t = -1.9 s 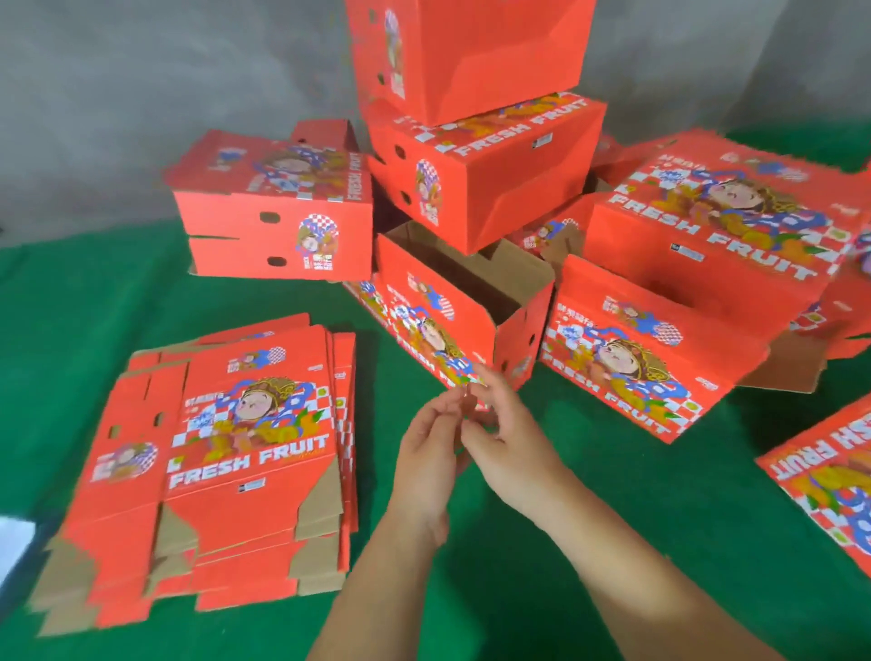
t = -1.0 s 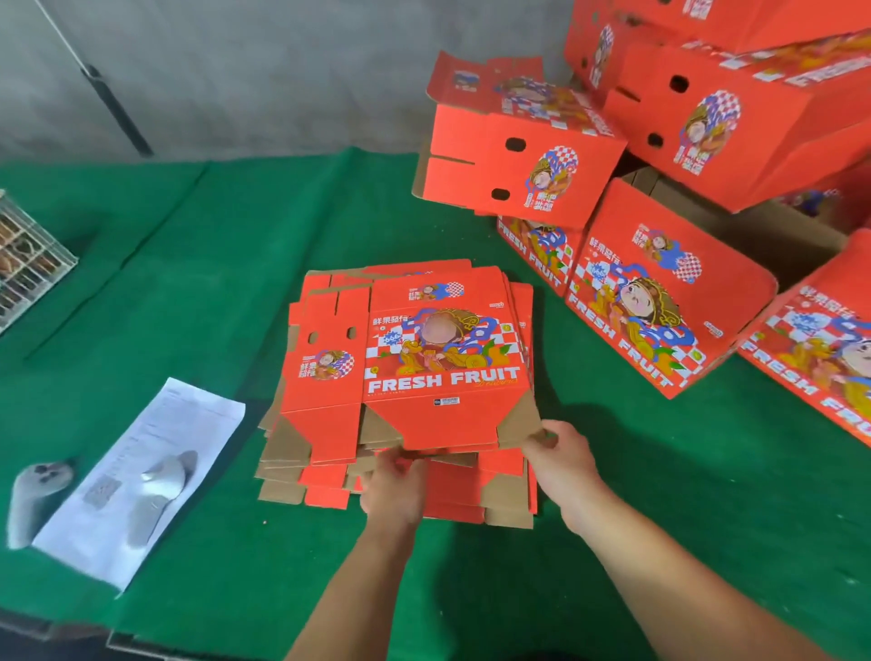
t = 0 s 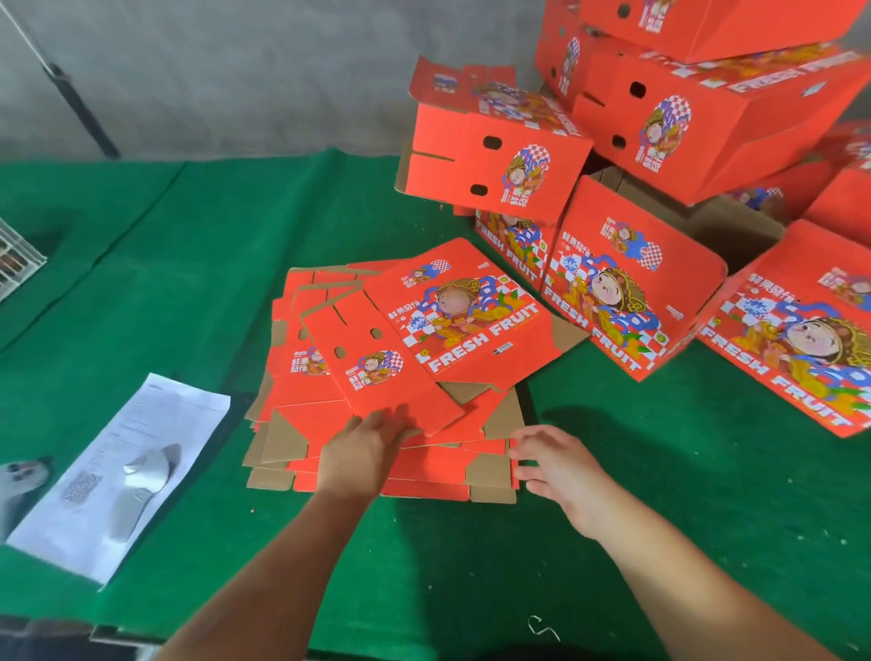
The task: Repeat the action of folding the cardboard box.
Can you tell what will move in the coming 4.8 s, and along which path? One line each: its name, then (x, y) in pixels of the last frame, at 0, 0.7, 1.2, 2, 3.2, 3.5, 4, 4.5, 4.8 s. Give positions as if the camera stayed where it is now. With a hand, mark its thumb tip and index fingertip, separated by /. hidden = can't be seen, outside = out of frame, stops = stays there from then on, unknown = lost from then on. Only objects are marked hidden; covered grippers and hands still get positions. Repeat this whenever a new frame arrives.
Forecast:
red Fresh Fruit cardboard box: (435, 334) (486, 348) (529, 388) (799, 428) (686, 391) (749, 404) (779, 400) (853, 411) outside
left hand: (413, 433)/(411, 411) (563, 462)/(561, 428) (638, 484)/(630, 439) (704, 380)/(671, 358) (568, 345)/(566, 351) (688, 362)/(629, 317) (698, 338)/(689, 331) (706, 322)/(702, 301) (787, 302)/(752, 284)
right hand: (520, 445)/(512, 436) (561, 406)/(567, 356) (673, 410)/(663, 402) outside (834, 397)/outside (726, 427)/(807, 322) (710, 419)/(705, 368) outside outside

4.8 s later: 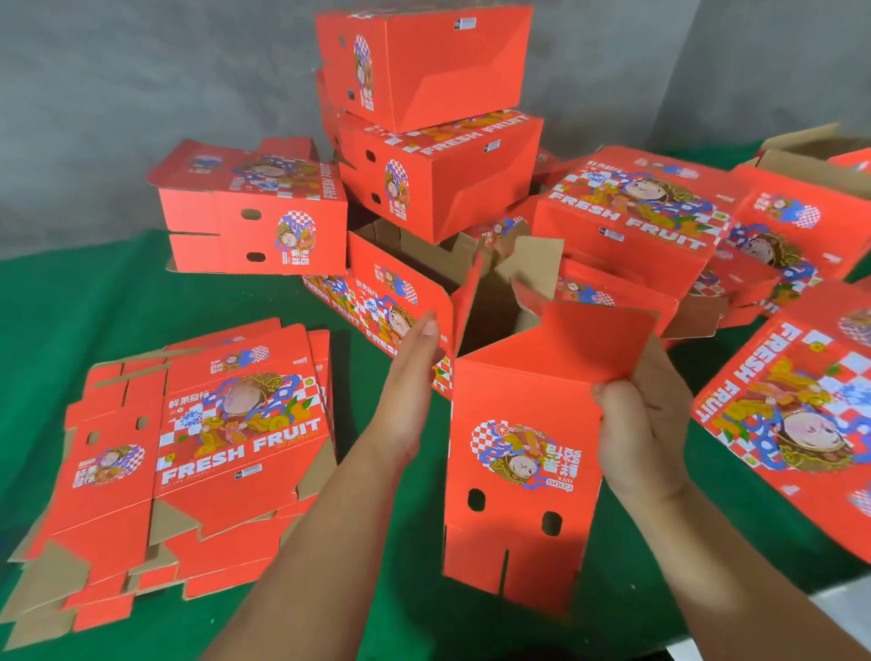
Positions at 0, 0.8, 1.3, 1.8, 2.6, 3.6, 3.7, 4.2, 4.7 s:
red Fresh Fruit cardboard box: (531, 423) (558, 428) (509, 450) (449, 430) (457, 413) (450, 415) (448, 414) (461, 410) (566, 367)
left hand: (441, 322)/(444, 308) (445, 375)/(420, 341) (386, 381)/(374, 376) (323, 388)/(340, 387) (411, 406)/(410, 381) (400, 365)/(355, 336) (402, 364)/(364, 337) (348, 344)/(353, 367) (437, 320)/(454, 325)
right hand: (598, 383)/(585, 361) (685, 350)/(713, 355) (643, 340)/(634, 354) (558, 330)/(560, 307) (478, 402)/(497, 320) (510, 355)/(554, 311) (484, 377)/(530, 300) (516, 317)/(546, 312) (713, 261)/(687, 280)

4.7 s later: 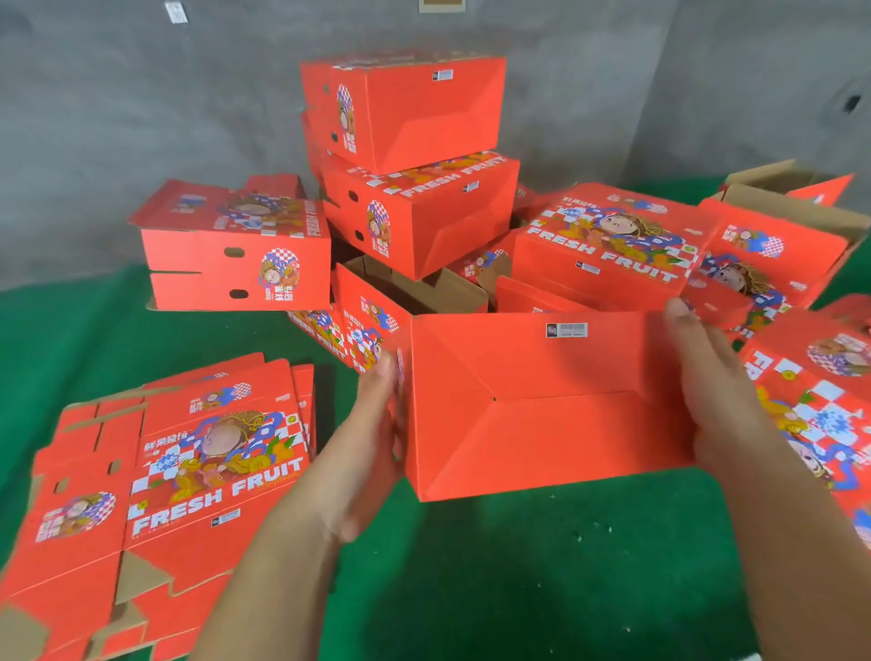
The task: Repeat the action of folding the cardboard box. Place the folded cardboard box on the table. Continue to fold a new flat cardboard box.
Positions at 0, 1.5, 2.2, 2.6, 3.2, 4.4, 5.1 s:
red Fresh Fruit cardboard box: (544, 402) (653, 178) stops
red Fresh Fruit cardboard box: (177, 484) (177, 484) (183, 469) (193, 484) (291, 423) (346, 439) (428, 444)
left hand: (414, 358)/(433, 361) (461, 341)/(471, 330) (288, 528)/(242, 494) (304, 557)/(297, 533) (281, 537)/(223, 531) (244, 471)/(255, 468) (307, 440)/(292, 427)
right hand: (679, 297)/(657, 313) (465, 361)/(466, 315) (301, 495)/(317, 468) (322, 496)/(334, 504) (421, 416)/(417, 399) (504, 362)/(503, 386) (554, 383)/(541, 377)

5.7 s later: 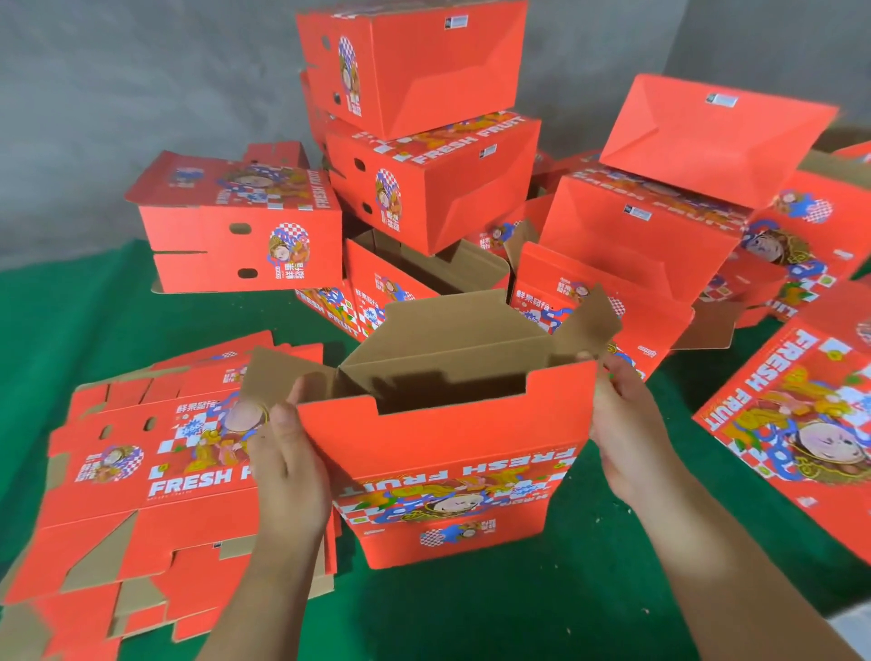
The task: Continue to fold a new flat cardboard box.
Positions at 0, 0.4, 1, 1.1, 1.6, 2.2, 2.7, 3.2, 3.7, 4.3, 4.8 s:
red Fresh Fruit cardboard box: (449, 439) (448, 438) (471, 424) (469, 423) (482, 436) (493, 454) (569, 426) (625, 309) (613, 301) (655, 135) (600, 292)
left hand: (278, 401)/(326, 377) (342, 411)/(351, 373) (403, 381)/(380, 317) (412, 379)/(385, 319) (434, 401)/(392, 367) (358, 375)/(407, 395) (399, 361)/(445, 367) (551, 358)/(505, 258) (533, 326)/(505, 256) (581, 239)/(594, 229) (553, 344)/(559, 330)
right hand: (578, 352)/(573, 346) (467, 419)/(463, 349) (537, 405)/(586, 332) (531, 419)/(560, 345) (508, 379)/(533, 324) (539, 354)/(552, 355) (656, 303)/(639, 296) outside/(844, 218) (679, 270)/(745, 200) (688, 197)/(735, 124) (574, 331)/(584, 293)

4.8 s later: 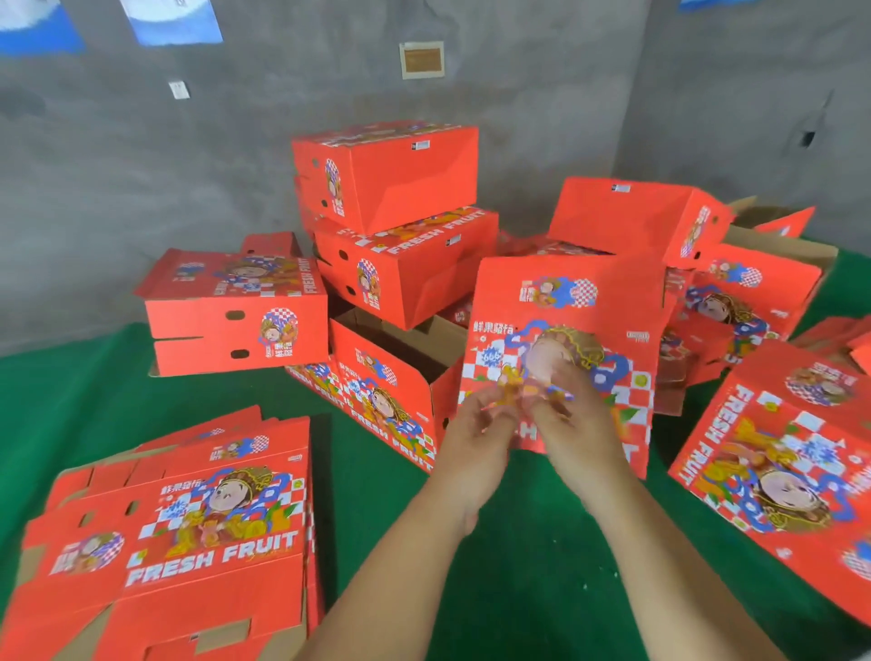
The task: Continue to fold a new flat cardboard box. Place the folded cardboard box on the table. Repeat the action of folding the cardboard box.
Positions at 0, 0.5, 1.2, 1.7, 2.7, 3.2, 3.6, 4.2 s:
red Fresh Fruit cardboard box: (565, 357) (576, 451) (538, 450) (641, 466) (863, 433) (723, 422) stops
red Fresh Fruit cardboard box: (177, 538) (177, 538) (177, 538) (177, 538) (177, 538) (177, 538) (177, 538) (188, 554)
left hand: (510, 410)/(516, 397) (502, 469)/(490, 445) (565, 467)/(506, 460) (611, 532)/(612, 487) (775, 506)/(754, 482) (708, 481)/(713, 482) (475, 554)/(490, 545) (247, 650)/(206, 586)
right hand: (529, 397)/(535, 363) (574, 468)/(630, 407) (558, 545)/(543, 527) (638, 572)/(653, 585) outside (720, 493)/(704, 447) (477, 593)/(453, 525) (274, 615)/(261, 606)

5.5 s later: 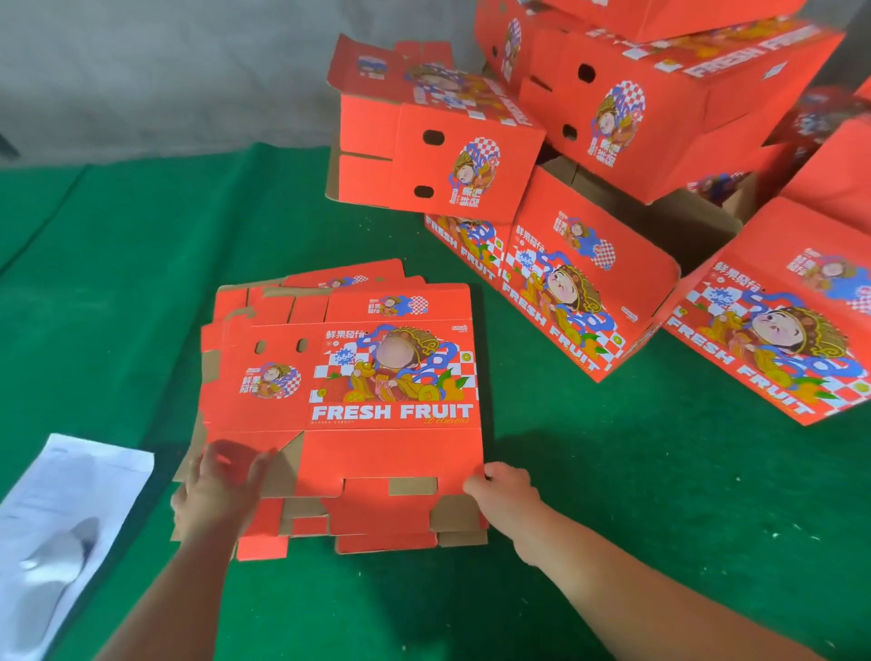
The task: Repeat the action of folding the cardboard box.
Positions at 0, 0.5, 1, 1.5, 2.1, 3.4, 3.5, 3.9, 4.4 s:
red Fresh Fruit cardboard box: (351, 388) (410, 375) (508, 401) (559, 397) (649, 418) (636, 407) (647, 408) (635, 415) (649, 416)
left hand: (269, 459)/(235, 463) (308, 478)/(327, 483) (444, 488)/(400, 434) (696, 435)/(665, 477) (824, 459)/(820, 472) (594, 382)/(645, 394) (619, 372)/(666, 385) (632, 386)/(569, 327) (644, 389)/(645, 367)
right hand: (470, 477)/(472, 491) (547, 414)/(549, 432) (710, 442)/(683, 419) (727, 512)/(766, 413) outside outside outside/(869, 414) outside/(851, 400) outside

